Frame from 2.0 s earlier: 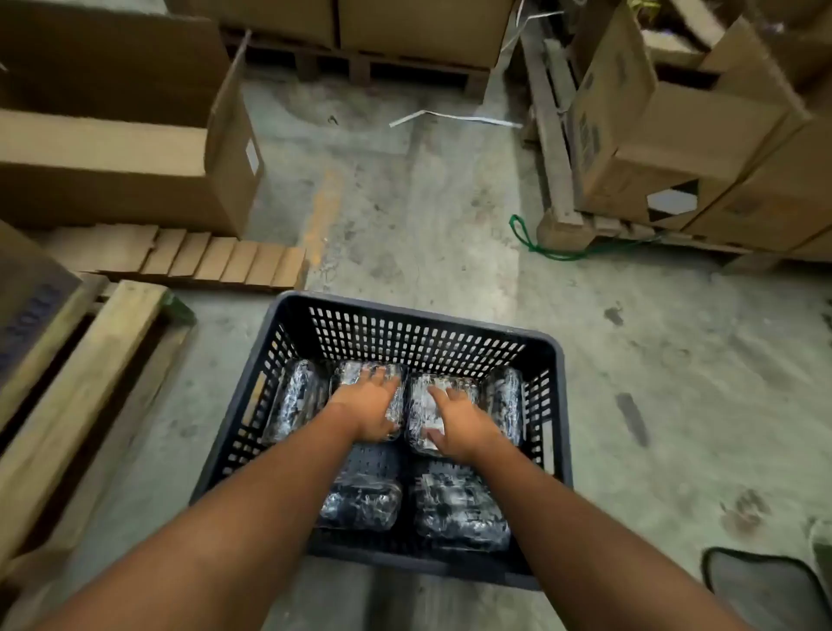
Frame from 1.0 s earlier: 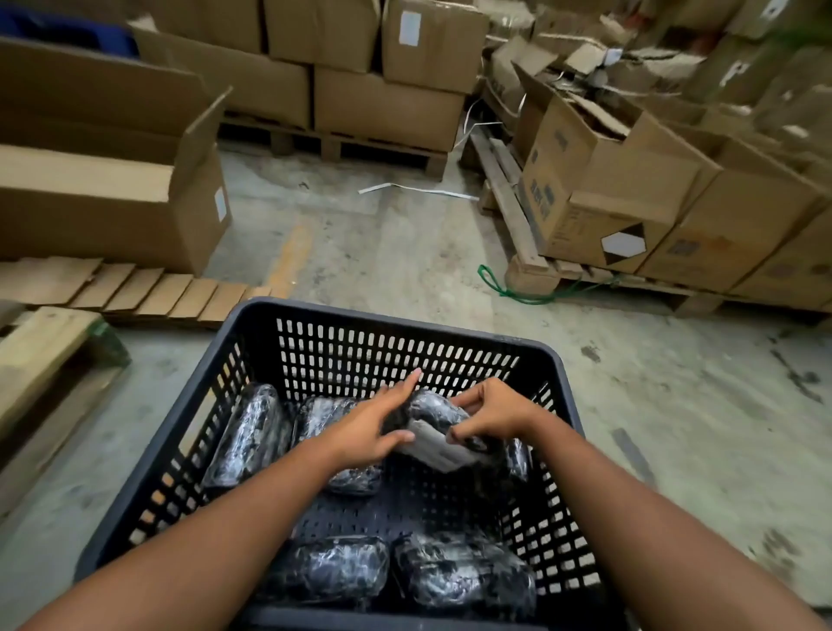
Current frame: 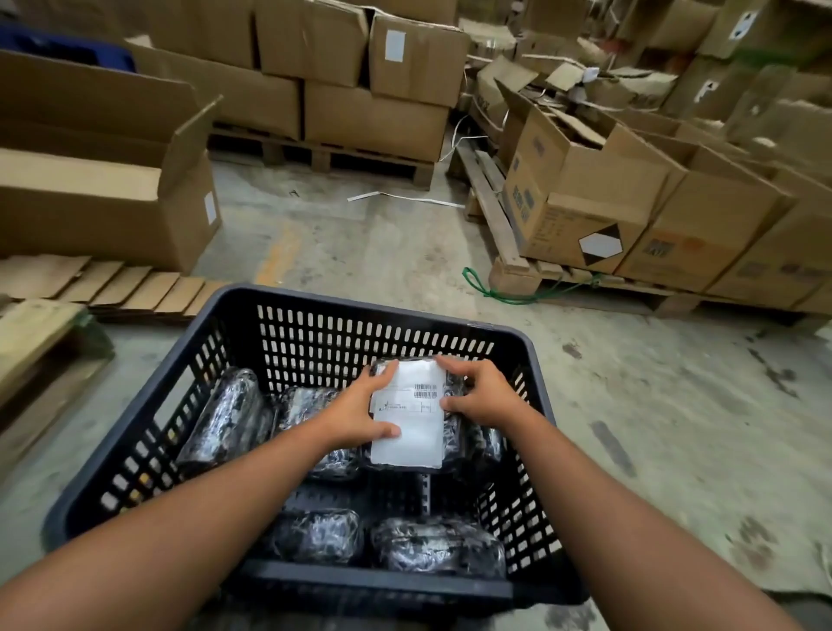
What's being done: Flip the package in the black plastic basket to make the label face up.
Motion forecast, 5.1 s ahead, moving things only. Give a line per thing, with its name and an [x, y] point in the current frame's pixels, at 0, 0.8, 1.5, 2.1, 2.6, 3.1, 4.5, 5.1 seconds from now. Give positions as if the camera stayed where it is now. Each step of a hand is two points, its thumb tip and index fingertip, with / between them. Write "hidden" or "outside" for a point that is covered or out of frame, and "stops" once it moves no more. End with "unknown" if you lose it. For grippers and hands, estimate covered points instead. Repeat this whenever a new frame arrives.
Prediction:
black plastic-wrapped package with white label: [416, 415] [408, 448] [415, 446] [408, 484] stops
black plastic-wrapped package with white label: [486, 442] [486, 442] [472, 435] [470, 418] [432, 382] [428, 372] [409, 418] [414, 438]
left hand: [397, 436]/[396, 359] [398, 457]/[390, 404] [394, 488]/[401, 418] [424, 466]/[419, 388] [435, 407]/[431, 317] [401, 372]/[394, 303] [401, 447]/[392, 384] [405, 493]/[422, 449]
right hand: [444, 406]/[439, 362] [422, 464]/[426, 421] [469, 421]/[484, 386] [456, 402]/[474, 362] [468, 322]/[464, 326] [441, 400]/[457, 335] [422, 450]/[435, 396] [468, 566]/[445, 517]

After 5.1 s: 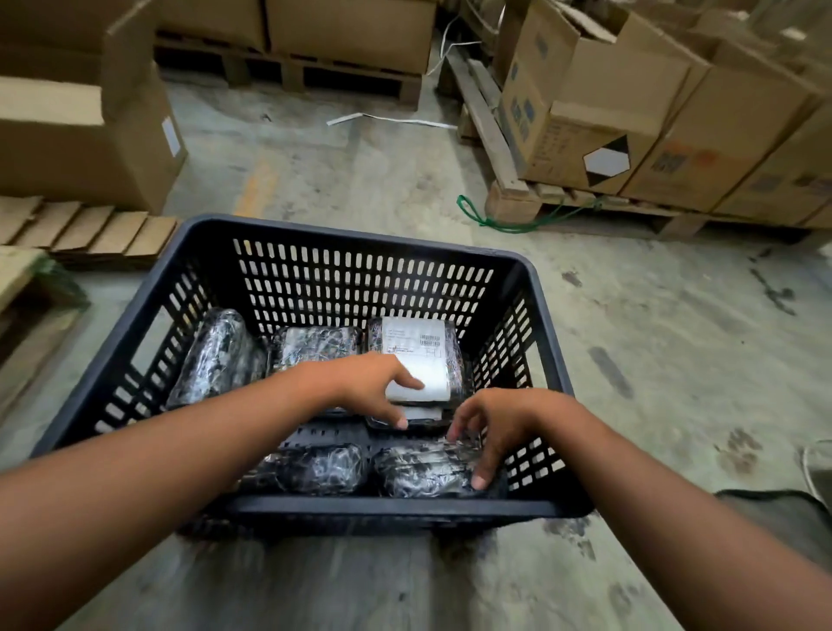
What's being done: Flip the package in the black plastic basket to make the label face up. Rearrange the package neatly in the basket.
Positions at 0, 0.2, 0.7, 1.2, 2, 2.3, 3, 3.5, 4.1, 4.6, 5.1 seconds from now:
black plastic-wrapped package with white label: [435, 468] [441, 473] [429, 434] [427, 340] [423, 340] stops
black plastic-wrapped package with white label: [315, 356] [315, 356] [315, 356] [315, 356] [315, 356] [315, 356] [315, 356] [315, 356] [302, 365] [292, 336] [287, 342]
left hand: [407, 424]/[421, 381] [412, 478]/[432, 443] [402, 442]/[440, 396] [385, 312]/[413, 275] [401, 378]/[386, 289] [399, 370]/[387, 296] [394, 360]/[384, 292] [270, 365]/[280, 303] [219, 390]/[246, 330] [255, 362]/[265, 286] [275, 308]/[285, 268]
right hand: [472, 487]/[448, 444] [476, 499]/[447, 457] [460, 410]/[454, 396] [464, 328]/[464, 286] [444, 333]/[437, 298] [441, 332]/[440, 294] [436, 329]/[435, 297] [303, 344]/[295, 314] [321, 406]/[288, 363] [305, 336]/[301, 324] [319, 322]/[311, 283]

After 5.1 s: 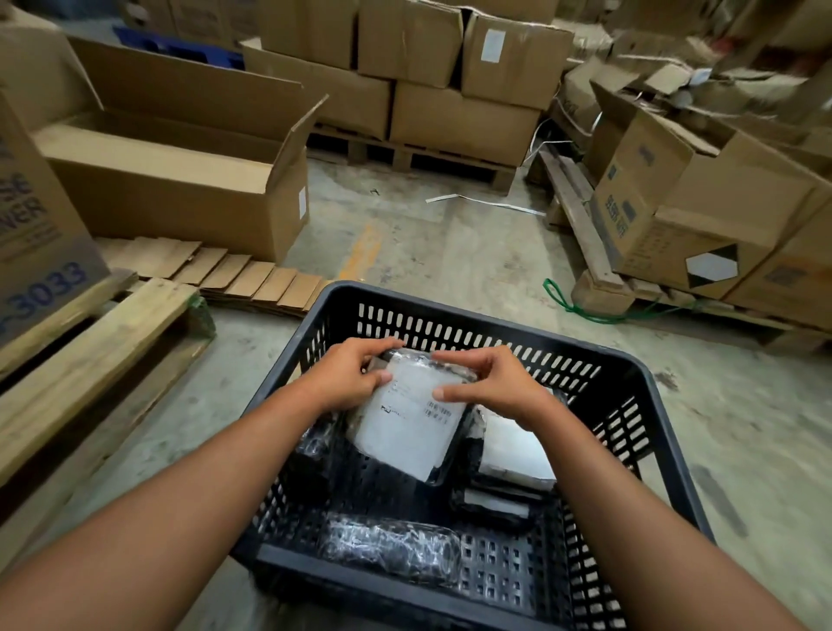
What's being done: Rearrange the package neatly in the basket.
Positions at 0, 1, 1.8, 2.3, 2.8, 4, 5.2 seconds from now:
black plastic-wrapped package with white label: [411, 414] [405, 434] [413, 424] [420, 465] stops
black plastic-wrapped package with white label: [313, 449] [313, 449] [313, 449] [313, 449] [318, 422] [413, 373] [416, 417]
left hand: [391, 374]/[405, 337] [371, 465]/[370, 395] [385, 459]/[380, 390] [400, 398]/[402, 358] [330, 356]/[334, 299] [389, 348]/[415, 287] [383, 439]/[393, 351]
right hand: [435, 396]/[431, 356] [436, 415]/[420, 388] [427, 445]/[425, 426] [429, 397]/[432, 372] [295, 425]/[341, 373] [454, 351]/[429, 301] [428, 442]/[430, 358]

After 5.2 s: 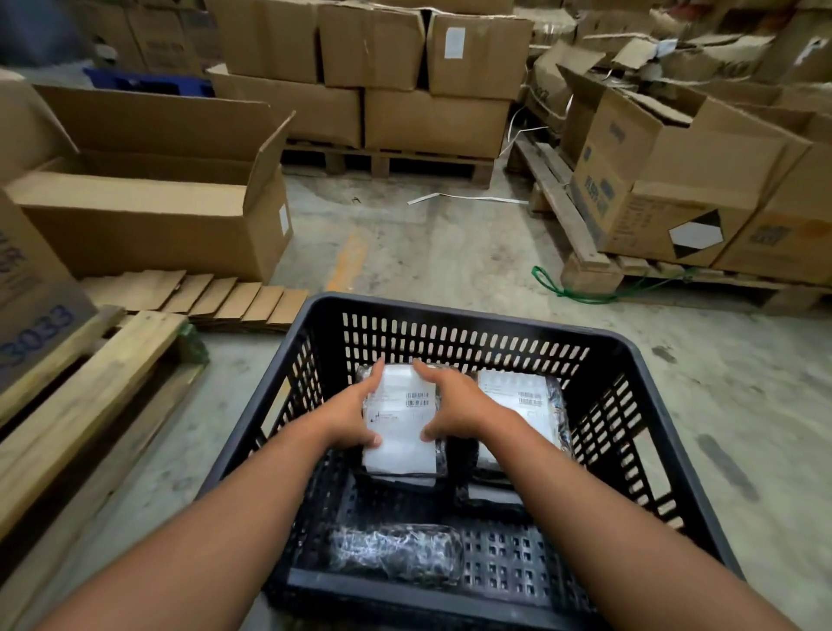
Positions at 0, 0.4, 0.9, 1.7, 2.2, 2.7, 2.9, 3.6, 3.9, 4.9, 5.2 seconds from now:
black plastic-wrapped package with white label: [394, 552] [394, 552] [394, 552] [394, 552] [399, 531] [399, 496] [394, 445] [418, 393] [410, 390] [407, 405] [407, 404]
left hand: [379, 445]/[380, 356] [378, 429]/[386, 370] [377, 422]/[380, 370] [382, 442]/[393, 399] [354, 537]/[383, 489] [363, 473]/[410, 437] [343, 419]/[386, 373] [393, 426]/[388, 310] [383, 405]/[378, 318] [381, 411]/[384, 360] [388, 411]/[386, 361]
right hand: [423, 443]/[418, 359] [440, 420]/[428, 394] [447, 424]/[433, 380] [428, 443]/[421, 430] [427, 525]/[418, 507] [438, 476]/[431, 448] [439, 432]/[426, 378] [445, 375]/[444, 330] [434, 370]/[434, 333] [420, 401]/[440, 360] [418, 400]/[439, 360]

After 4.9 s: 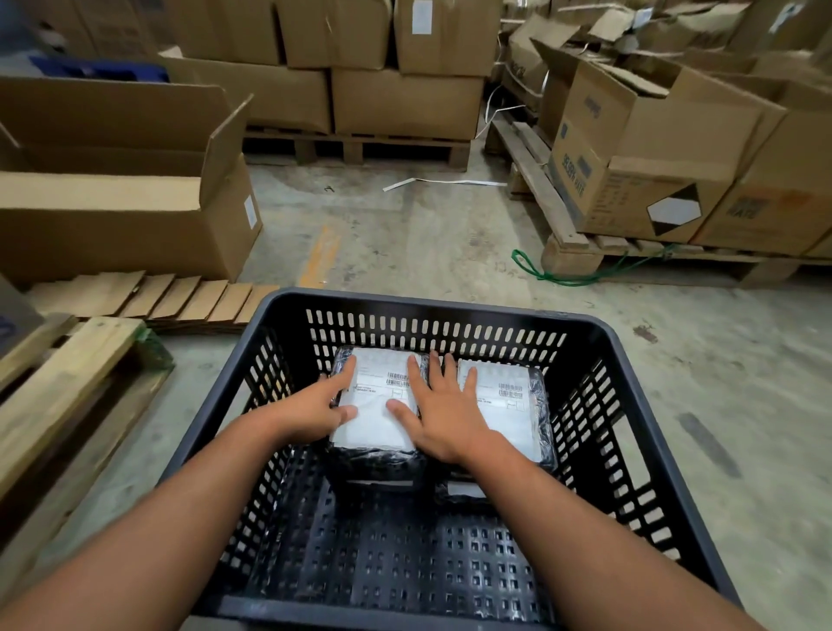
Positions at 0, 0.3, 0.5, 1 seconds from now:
left hand: [352, 410]/[355, 356] [358, 410]/[356, 358] [372, 404]/[357, 354] [372, 401]/[368, 354]

